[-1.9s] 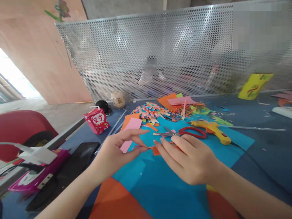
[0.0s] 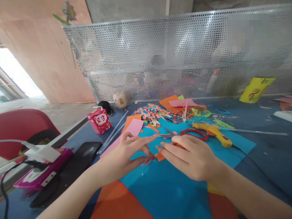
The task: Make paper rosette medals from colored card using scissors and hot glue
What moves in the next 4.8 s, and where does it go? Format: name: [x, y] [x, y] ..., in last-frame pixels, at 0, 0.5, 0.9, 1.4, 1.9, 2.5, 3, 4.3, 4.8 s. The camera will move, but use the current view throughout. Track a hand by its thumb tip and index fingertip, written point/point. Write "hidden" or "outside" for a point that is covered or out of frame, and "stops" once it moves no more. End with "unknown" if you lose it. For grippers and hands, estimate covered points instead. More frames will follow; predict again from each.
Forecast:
orange paper rosette with green centre: [156, 156] [157, 158] [157, 158] [155, 144] [157, 148] [162, 139] [162, 141] [164, 136] [165, 136]
left hand: [147, 158]/[158, 138] [150, 161]/[161, 140] [148, 160]/[159, 137] [138, 147]/[151, 136] [139, 161]/[152, 163] [138, 148]/[149, 144] [146, 155]/[163, 162] [142, 142]/[134, 115] [148, 149]/[146, 135]
right hand: [169, 153]/[160, 149] [169, 156]/[161, 152] [170, 159]/[162, 154] [174, 153]/[165, 137] [167, 146]/[155, 145] [168, 148]/[167, 143] [166, 146]/[164, 139] [165, 142]/[163, 142] [167, 141]/[163, 137]

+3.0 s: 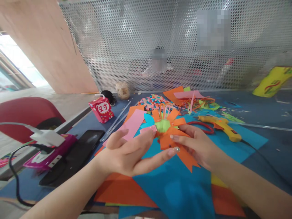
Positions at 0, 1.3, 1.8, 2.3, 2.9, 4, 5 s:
left hand: [148, 143]/[166, 152] [144, 130]/[136, 100] [150, 138]/[149, 124] [154, 133]/[142, 110] [153, 133]/[140, 112] [148, 134]/[139, 106] [138, 117]/[144, 117]
right hand: [170, 136]/[168, 129] [169, 132]/[166, 132] [171, 131]/[167, 127] [171, 129]/[166, 120] [171, 135]/[163, 124] [167, 133]/[171, 143] [167, 132]/[170, 141]

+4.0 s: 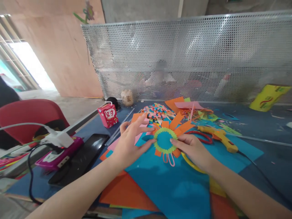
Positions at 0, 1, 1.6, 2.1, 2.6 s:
orange paper rosette with green centre: [166, 139] [166, 138] [164, 139] [173, 126] [166, 133]
left hand: [153, 140]/[147, 115] [144, 123]/[149, 124] [151, 132]/[152, 126] [148, 138]/[148, 124] [120, 182]/[131, 155]
right hand: [169, 140]/[173, 149] [169, 139]/[172, 148] [167, 141]/[172, 152] [174, 131]/[178, 140] [172, 138]/[170, 144]

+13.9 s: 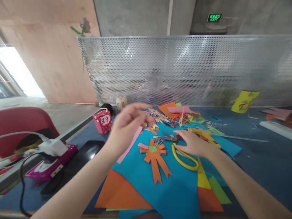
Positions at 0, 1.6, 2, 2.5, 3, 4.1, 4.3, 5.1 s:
scissors with red and yellow handles: [177, 143] [180, 124] [165, 136] stops
yellow hot glue gun: [206, 136] [206, 136] [206, 136] [203, 134] [202, 133] [198, 127] stops
small pink paper strip: hidden [161, 124] [142, 125] [148, 131] [149, 130] [149, 130] [151, 132] [154, 132]
left hand: [144, 115]/[147, 111] [159, 127]/[159, 126] [147, 127]/[145, 130] [148, 134]/[147, 135] [148, 134]/[148, 136] [152, 132]/[148, 136] [153, 134]/[150, 139] [155, 134]/[151, 138]
right hand: [176, 146]/[173, 132] [192, 127]/[192, 119] [174, 134]/[167, 132] [198, 133]/[208, 134] [197, 132]/[203, 135] [192, 128]/[199, 133] stops

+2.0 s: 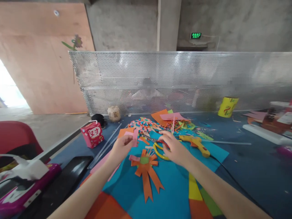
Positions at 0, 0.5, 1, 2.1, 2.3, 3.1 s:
yellow hot glue gun: [196, 143] [194, 141] [192, 141] [187, 135] stops
small pink paper strip: [133, 137] [140, 142] [140, 142] [140, 141] [143, 144] [145, 143]
left hand: [138, 138]/[136, 142] [139, 146]/[139, 147] [139, 145]/[140, 147] [143, 143]/[140, 148] [144, 145]/[141, 150] [145, 145]/[142, 150]
right hand: [165, 144]/[158, 142] [190, 140]/[199, 141] [188, 139]/[194, 141] [183, 136]/[190, 140] stops

